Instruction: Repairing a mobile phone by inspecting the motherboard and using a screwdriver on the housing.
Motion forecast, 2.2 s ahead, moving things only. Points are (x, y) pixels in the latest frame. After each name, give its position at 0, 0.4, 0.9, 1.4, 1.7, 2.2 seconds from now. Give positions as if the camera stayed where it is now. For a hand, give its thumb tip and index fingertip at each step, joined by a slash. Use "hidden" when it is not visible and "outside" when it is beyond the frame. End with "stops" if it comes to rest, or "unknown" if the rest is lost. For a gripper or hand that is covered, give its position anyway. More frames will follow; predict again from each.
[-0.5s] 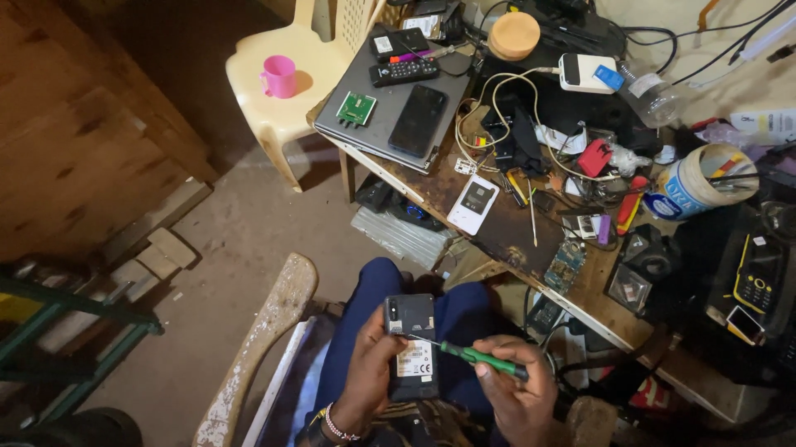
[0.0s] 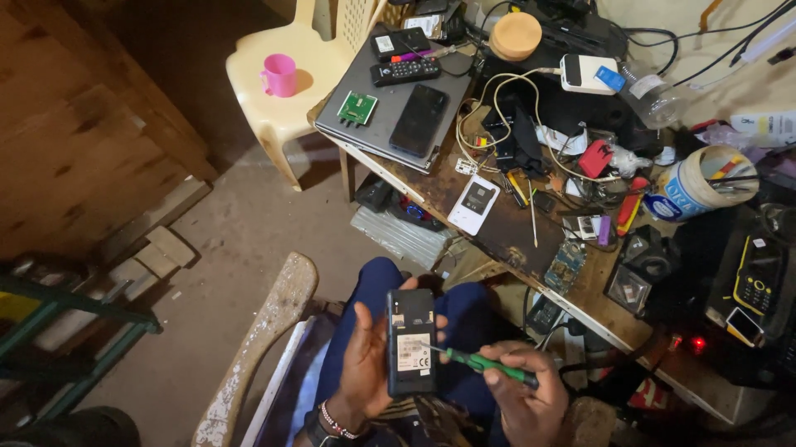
green-handled screwdriver: (479, 363) (460, 370) (459, 368) (460, 369) (472, 367) (465, 366)
left hand: (359, 305)/(418, 284) (357, 312)/(416, 286) (359, 315)/(414, 286) (362, 314)/(416, 287) (362, 314)/(422, 288) (364, 319)/(431, 295)
right hand: (493, 371)/(504, 363) (469, 380)/(481, 371) (469, 380)/(478, 365) (471, 382)/(479, 366) (482, 373)/(496, 364) (482, 364)/(491, 358)

